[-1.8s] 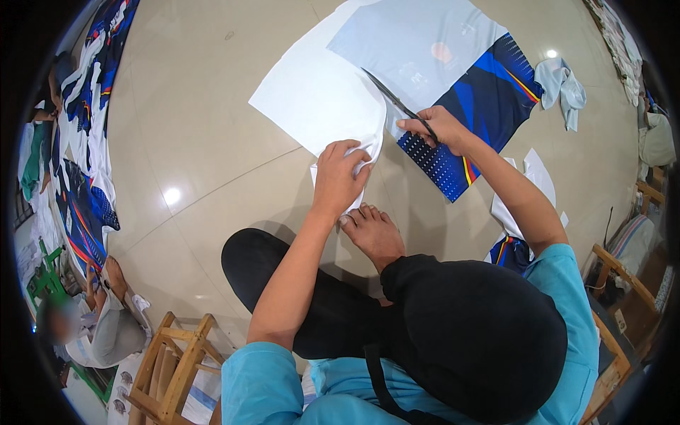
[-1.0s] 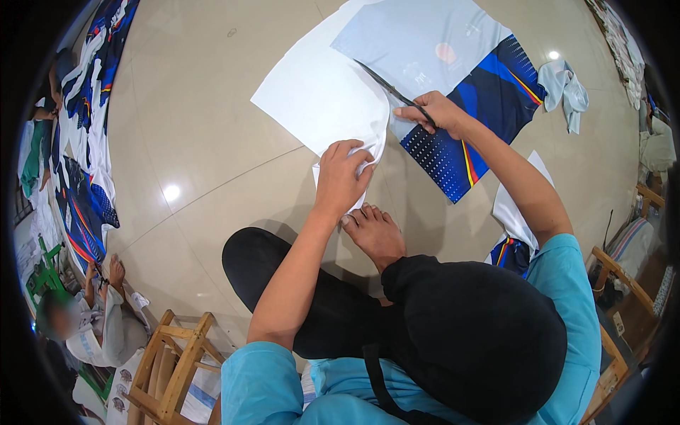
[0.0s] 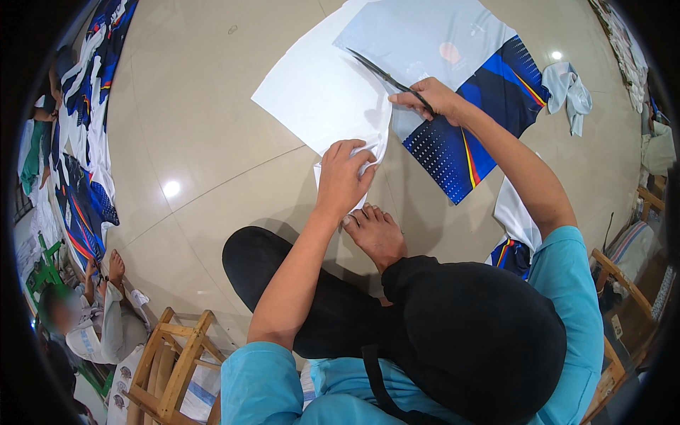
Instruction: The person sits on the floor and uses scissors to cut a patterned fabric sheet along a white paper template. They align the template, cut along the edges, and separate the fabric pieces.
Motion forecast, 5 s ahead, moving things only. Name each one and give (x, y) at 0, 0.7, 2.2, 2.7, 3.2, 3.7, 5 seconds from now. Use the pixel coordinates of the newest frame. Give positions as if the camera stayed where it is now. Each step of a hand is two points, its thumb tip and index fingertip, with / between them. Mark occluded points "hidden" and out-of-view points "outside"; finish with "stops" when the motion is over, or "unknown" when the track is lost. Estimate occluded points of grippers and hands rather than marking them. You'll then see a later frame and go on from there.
black scissors: (396, 84) (387, 77) (377, 68) (377, 67) (370, 60) (351, 51) (527, 314)
large white fabric offcut: hidden hidden (320, 97) (321, 97) (321, 97) (322, 98) (509, 306)
right hand: (392, 103)/(416, 109) (384, 96)/(409, 100) (374, 86)/(396, 89) (373, 86)/(396, 89) (363, 77)/(388, 80) (340, 70)/(368, 73) (500, 327)/(504, 317)

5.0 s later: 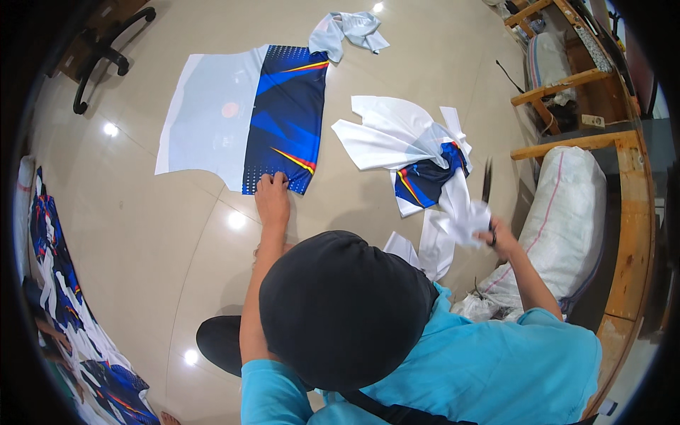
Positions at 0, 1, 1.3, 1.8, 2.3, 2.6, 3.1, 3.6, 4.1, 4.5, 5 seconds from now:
black scissors: (487, 204) (381, 227) (381, 229) hidden hidden hidden hidden hidden hidden hidden hidden
blue patterned jersey fabric panel: (244, 119) (210, 184) (208, 186) (200, 201) (206, 243) (232, 287) (236, 285) (251, 292) (167, 257) (144, 251) (205, 248)
left hand: (286, 186)/(283, 180) (241, 198)/(230, 179) (243, 198)/(236, 188) (245, 259)/(236, 256) (190, 394)/(181, 394) (234, 384)/(235, 389) (225, 371)/(229, 374) (242, 369)/(243, 362) (133, 381)/(132, 373) (153, 386)/(154, 378) (204, 359)/(213, 361)
right hand: (473, 238)/(472, 227) (385, 246)/(398, 240) (393, 253)/(399, 248) (300, 239)/(280, 206) (280, 231)/(267, 232) (295, 234)/(295, 232) (248, 202)/(246, 193) (269, 154)/(266, 160) (196, 76)/(196, 82) (219, 88)/(220, 88) (283, 166)/(287, 156)

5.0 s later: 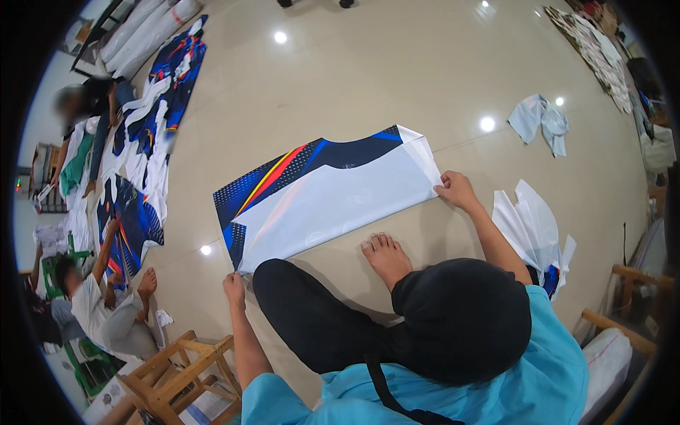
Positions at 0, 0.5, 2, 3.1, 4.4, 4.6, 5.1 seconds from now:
blue patterned jersey fabric panel: (327, 197) (339, 205) (346, 199) (338, 200) (342, 195) stops
left hand: (235, 269)/(240, 276) (233, 271)/(229, 271) (248, 237)/(245, 235) (248, 240)/(247, 239) (242, 195)/(240, 197) stops
right hand: (435, 187)/(442, 182) (440, 186)/(444, 183) (425, 165)/(425, 160) (426, 162)/(428, 160) (421, 138)/(424, 133) stops

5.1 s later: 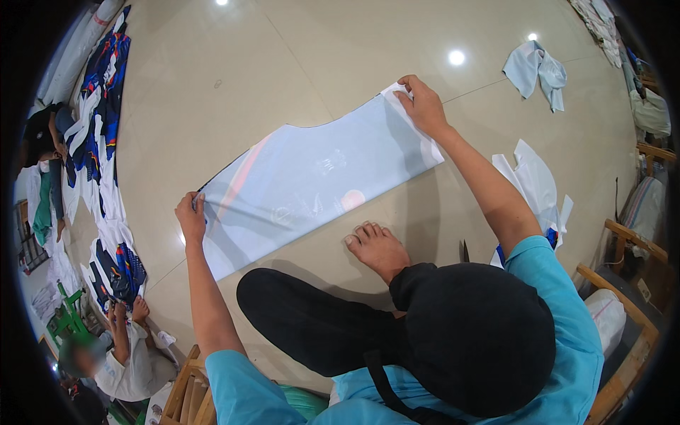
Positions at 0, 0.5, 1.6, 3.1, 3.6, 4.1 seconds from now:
black scissors: (464, 252) (464, 252) hidden (464, 250) (476, 249) (463, 231)
left hand: (202, 195)/(199, 196) (202, 194)/(198, 195) (393, 167)/(378, 140) (374, 150)/(350, 123) unknown
right hand: (399, 94)/(404, 84) (397, 90)/(404, 81) (405, 169)/(418, 139) (452, 287)/(456, 280) (461, 286)/(462, 274) (409, 234)/(404, 225)

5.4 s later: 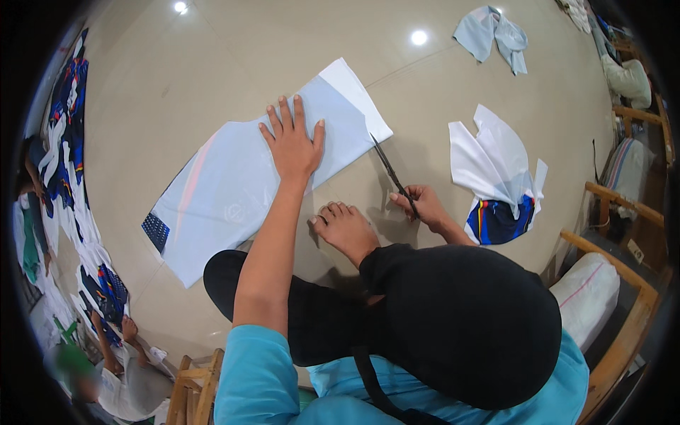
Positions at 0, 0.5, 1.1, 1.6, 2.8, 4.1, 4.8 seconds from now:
black scissors: (394, 176) (393, 176) (392, 179) (390, 180) (387, 171) (384, 169) (378, 174)
right hand: (403, 190)/(401, 184) (402, 190)/(400, 184) (401, 190)/(399, 186) (398, 191)/(398, 188) (393, 186)/(394, 185) (384, 183)/(388, 185) (377, 185)/(380, 189)

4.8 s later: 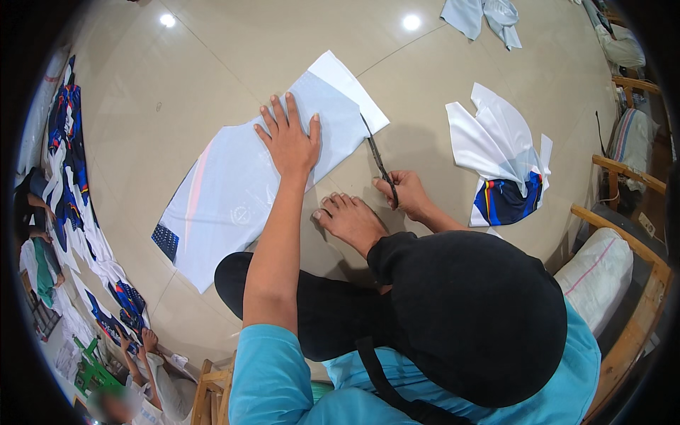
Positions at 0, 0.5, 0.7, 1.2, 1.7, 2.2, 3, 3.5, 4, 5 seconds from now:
black scissors: (379, 163) (375, 158) (373, 161) (365, 161) (363, 154) (361, 154) (364, 149) (385, 140) (393, 131) (391, 130)
right hand: (379, 173)/(383, 177) (372, 170)/(376, 176) (368, 171)/(372, 177) (358, 173)/(363, 181) (355, 171)/(361, 180) (352, 171)/(357, 181) (351, 169)/(358, 180) (390, 157)/(401, 164) (401, 152)/(415, 157) (398, 151)/(414, 155)

